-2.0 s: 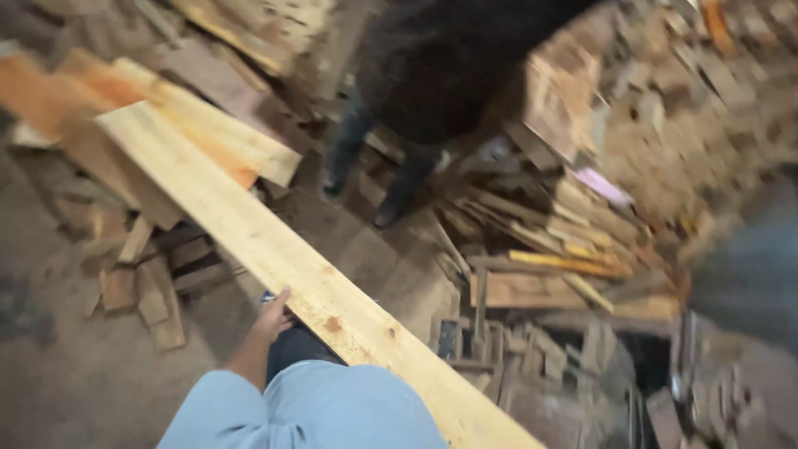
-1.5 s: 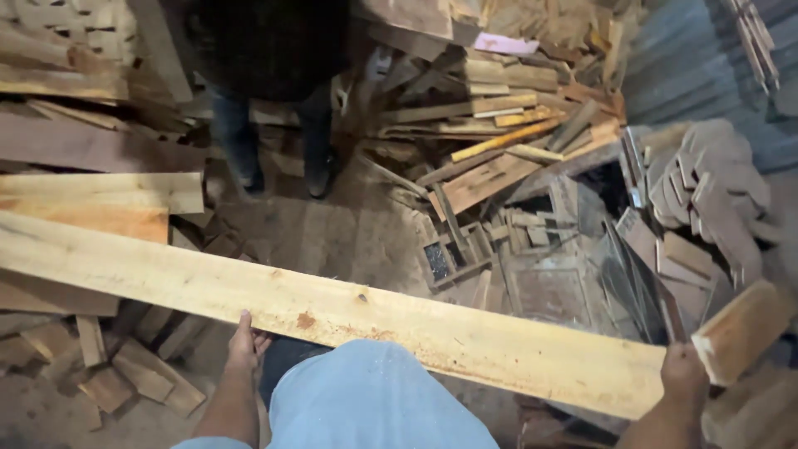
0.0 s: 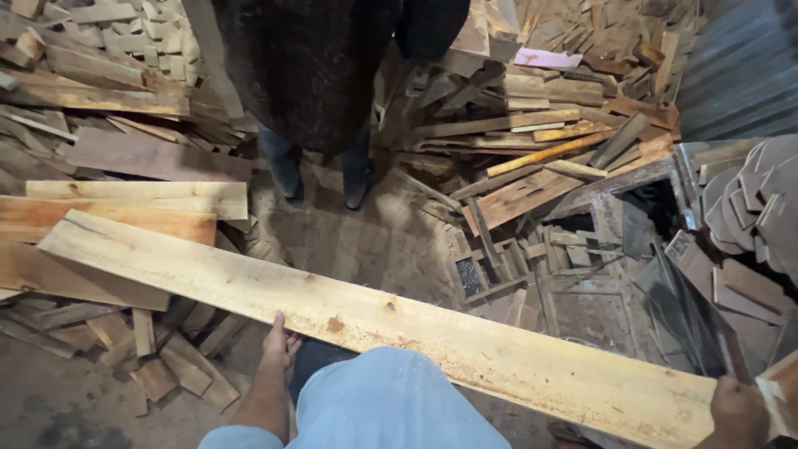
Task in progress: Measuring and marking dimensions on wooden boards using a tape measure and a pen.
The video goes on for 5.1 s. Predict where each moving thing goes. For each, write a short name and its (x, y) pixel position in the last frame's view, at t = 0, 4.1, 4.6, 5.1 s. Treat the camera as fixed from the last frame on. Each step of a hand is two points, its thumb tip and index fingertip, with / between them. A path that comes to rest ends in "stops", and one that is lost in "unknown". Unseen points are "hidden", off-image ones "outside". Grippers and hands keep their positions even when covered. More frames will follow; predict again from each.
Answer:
long pale wooden plank: (389, 327) (341, 308) (347, 314) (383, 315)
left hand: (280, 310)/(292, 317) (282, 314)/(292, 319) (263, 304)/(281, 299) (262, 290)/(282, 285)

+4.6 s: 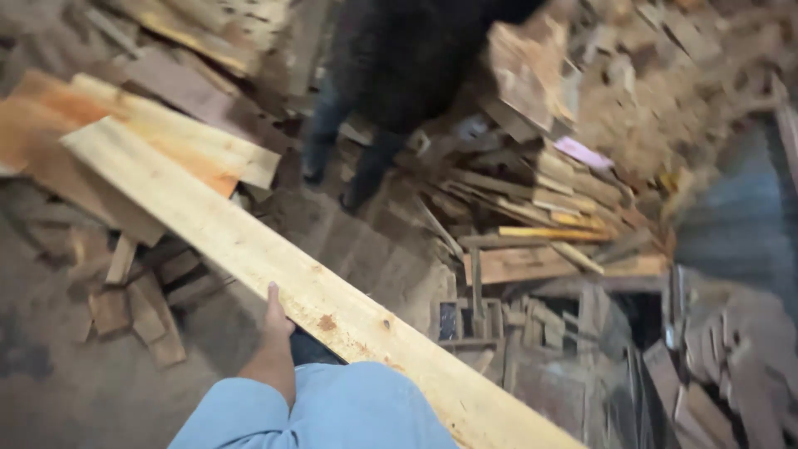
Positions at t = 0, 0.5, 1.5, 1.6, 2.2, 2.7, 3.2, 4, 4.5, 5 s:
long pale wooden plank: (347, 318) (379, 331) (454, 241) (457, 228) (456, 187) (458, 182) (454, 166) (447, 168) (464, 159) (483, 139)
left hand: (276, 281)/(291, 282) (280, 268)/(297, 269) (297, 276)/(309, 282) (303, 283)/(314, 286) (345, 302)/(364, 313) (382, 288)/(342, 291) (379, 308)/(335, 312) (355, 286)/(353, 278) (362, 225)/(360, 241) (380, 224)/(368, 237)

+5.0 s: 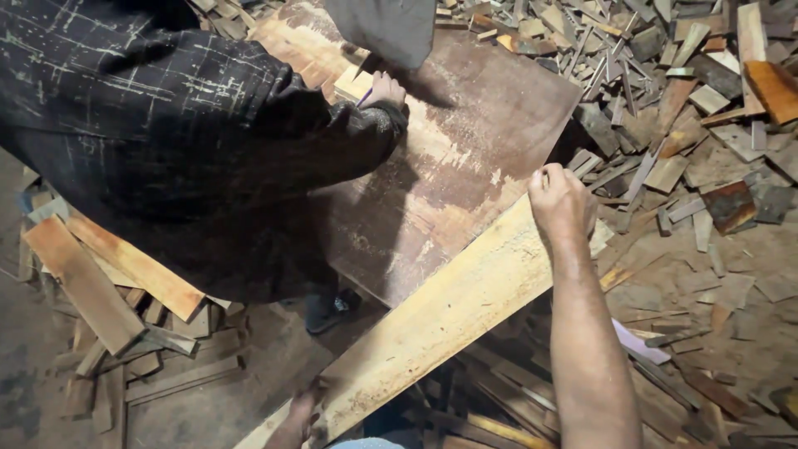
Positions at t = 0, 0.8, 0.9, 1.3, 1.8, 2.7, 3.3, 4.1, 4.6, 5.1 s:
long pale wooden plank: (415, 337) (381, 360) (374, 365) (365, 369) (369, 359) (358, 355) (359, 357) (359, 365) (362, 362) (366, 356)
left hand: (317, 377)/(313, 380) (324, 383)/(321, 387) (322, 386)/(319, 388) (318, 388)/(315, 386) (322, 380)/(304, 378) (320, 379)/(300, 375) (326, 378)/(301, 375) stops
right hand: (539, 171)/(544, 173) (545, 175)/(548, 175) (543, 176)/(547, 175) (537, 179)/(543, 177) (536, 164)/(541, 164) (545, 164)/(546, 158) (542, 167)/(546, 162) (557, 161)/(555, 156) (553, 162)/(554, 156) (563, 165)/(563, 162)

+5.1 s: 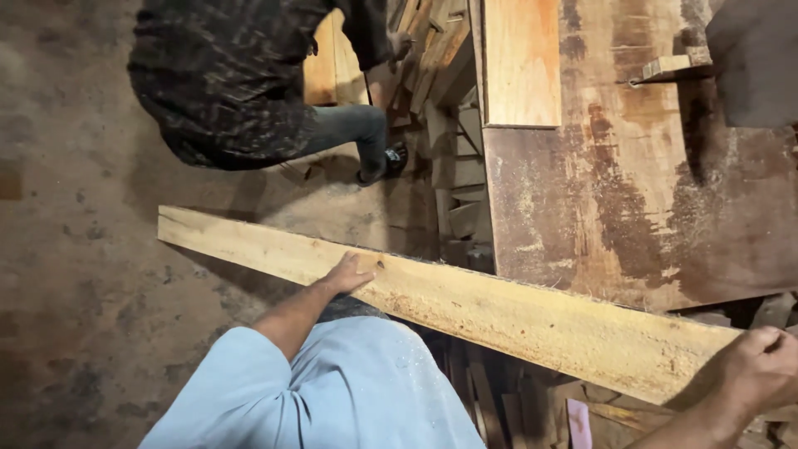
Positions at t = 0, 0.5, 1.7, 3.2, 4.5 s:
long pale wooden plank: (421, 294) (422, 295) (431, 302) (450, 326) (447, 334)
left hand: (375, 275)/(356, 253) (374, 278)/(359, 256) (368, 280)/(366, 258) (351, 279)/(357, 281) (359, 300)/(351, 280)
right hand: (762, 348)/(760, 343) (758, 355)/(754, 364) (756, 348)/(760, 344) (753, 358)/(748, 356) (749, 377)/(753, 371)

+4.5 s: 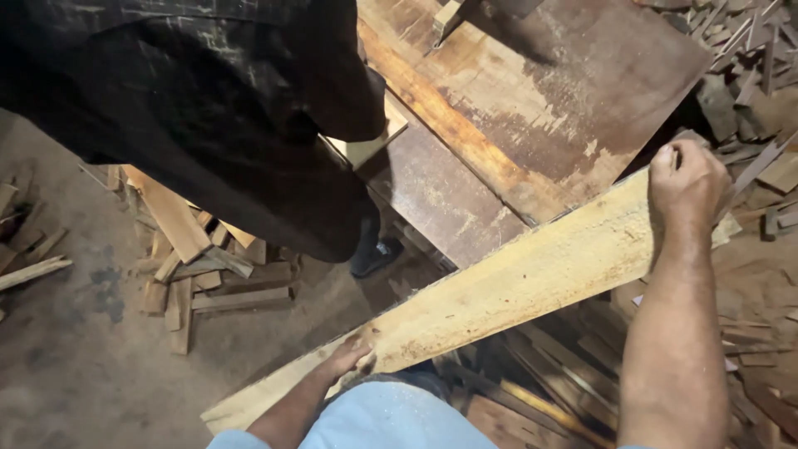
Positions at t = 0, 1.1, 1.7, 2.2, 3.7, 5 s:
long pale wooden plank: (443, 316) (435, 316) (438, 307) (435, 309) (424, 316) (468, 297)
left hand: (372, 344)/(360, 332) (371, 308)/(375, 322) (379, 305)/(372, 325) (379, 304)/(370, 309) (382, 301)/(361, 300) (374, 312)/(366, 317)
right hand: (672, 156)/(673, 149) (661, 155)/(663, 152) (651, 143)/(655, 145) (652, 144)/(658, 142) (653, 141)/(661, 138) (662, 138)/(668, 141)

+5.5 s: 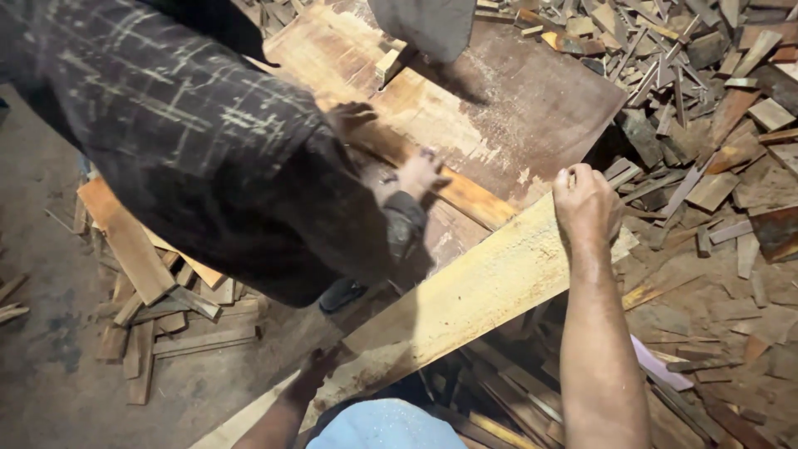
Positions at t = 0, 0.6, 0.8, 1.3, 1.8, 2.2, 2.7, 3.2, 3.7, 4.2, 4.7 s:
right hand: (565, 168)/(571, 171) (568, 173)/(575, 175) (570, 172)/(577, 172) (576, 173)/(581, 176) stops

